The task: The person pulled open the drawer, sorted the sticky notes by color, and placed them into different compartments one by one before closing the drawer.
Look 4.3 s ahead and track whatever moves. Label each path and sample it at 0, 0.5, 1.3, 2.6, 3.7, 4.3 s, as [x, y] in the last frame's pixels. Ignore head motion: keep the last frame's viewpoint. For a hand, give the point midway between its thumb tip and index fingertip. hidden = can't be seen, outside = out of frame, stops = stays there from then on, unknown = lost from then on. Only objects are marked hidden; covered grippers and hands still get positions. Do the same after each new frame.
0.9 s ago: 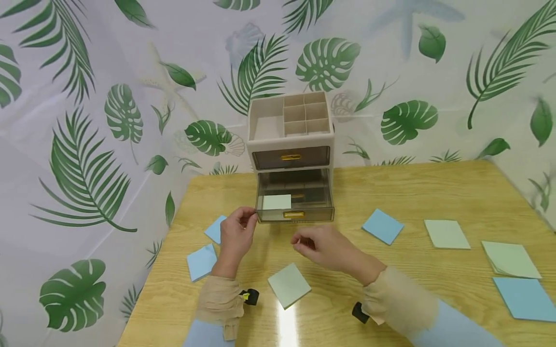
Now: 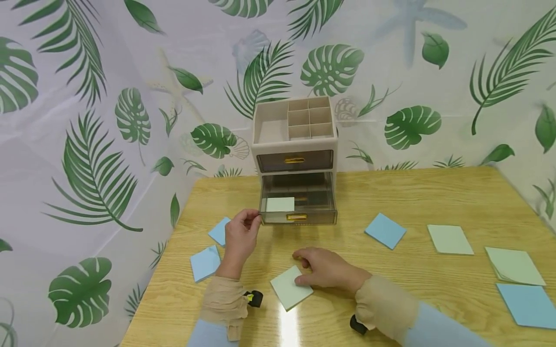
pale green sticky note pad: [291, 287] [291, 287] [293, 286] [302, 253] [320, 229] [318, 183]
left hand: [271, 212] [272, 216] [286, 252] [295, 244] [274, 214] [273, 210]
right hand: [302, 260] [302, 265] [307, 266] [316, 234] [324, 212] [324, 169]

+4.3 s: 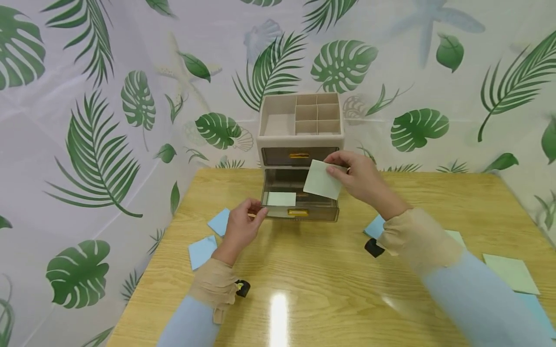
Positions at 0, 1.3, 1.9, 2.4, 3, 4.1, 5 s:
pale green sticky note pad: [324, 180] [315, 197] [316, 199] stops
right hand: [330, 167] [318, 185] [319, 188] [321, 188] [326, 193] [402, 208] [437, 240]

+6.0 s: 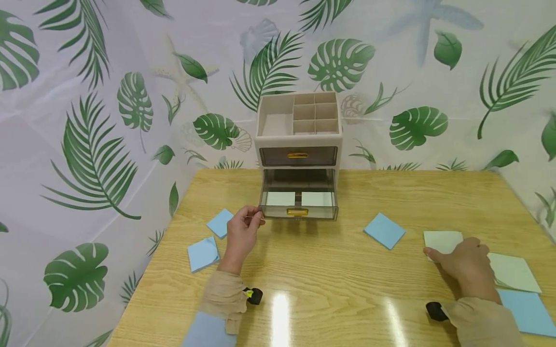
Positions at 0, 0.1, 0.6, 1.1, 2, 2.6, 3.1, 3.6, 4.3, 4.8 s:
pale green sticky note pad: [446, 245] [446, 245] [447, 241] [413, 223] [342, 194] [308, 178] [288, 189] [282, 194] [280, 198] [281, 200]
right hand: [443, 240] [444, 240] [455, 231] [421, 210] [350, 183] [316, 168] [296, 177] [291, 184] [291, 189] [293, 193]

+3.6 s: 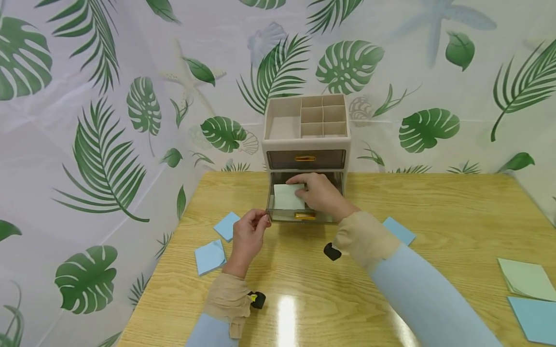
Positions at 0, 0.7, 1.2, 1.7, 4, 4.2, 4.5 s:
pale green sticky note pad: [527, 280] [527, 280] [527, 280] [527, 280] hidden hidden [445, 266]

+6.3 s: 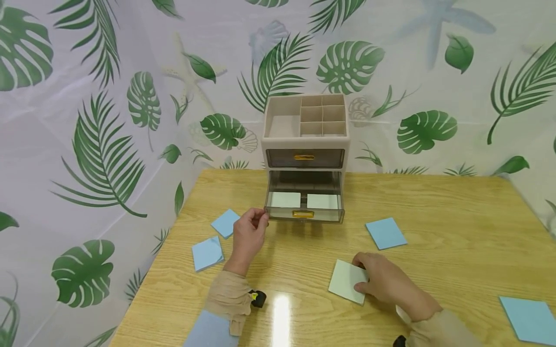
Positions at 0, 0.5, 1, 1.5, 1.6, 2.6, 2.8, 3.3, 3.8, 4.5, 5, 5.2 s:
pale green sticky note pad: [349, 281] [349, 284] [358, 290] [354, 267] [352, 252] [321, 185] [314, 185] [314, 194] [315, 198] [316, 201] [320, 196] [320, 196]
right hand: [355, 270] [356, 267] [354, 265] [360, 247] [362, 235] [336, 173] [330, 173] [326, 185] [327, 189] [328, 193] [328, 187] [344, 186]

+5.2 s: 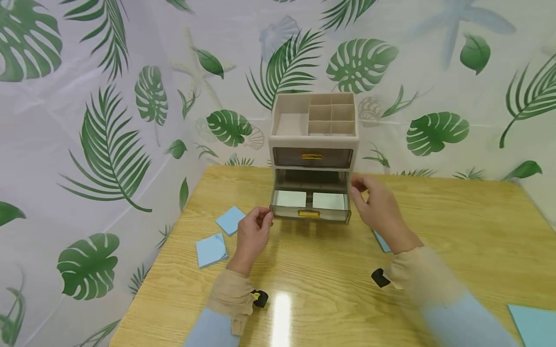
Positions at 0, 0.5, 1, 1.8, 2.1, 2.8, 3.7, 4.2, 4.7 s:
translucent drawer with gold handle: [310, 205] [310, 204] [310, 204] [311, 198] [309, 197] [311, 187] [310, 181] stops
left hand: [281, 210] [278, 213] [283, 212] [284, 208] [283, 206] [285, 197] [285, 187] [285, 181] [283, 180]
right hand: [351, 186] [353, 218] [349, 219] [351, 213] [349, 211] [348, 200] [349, 190] [350, 186] [348, 195]

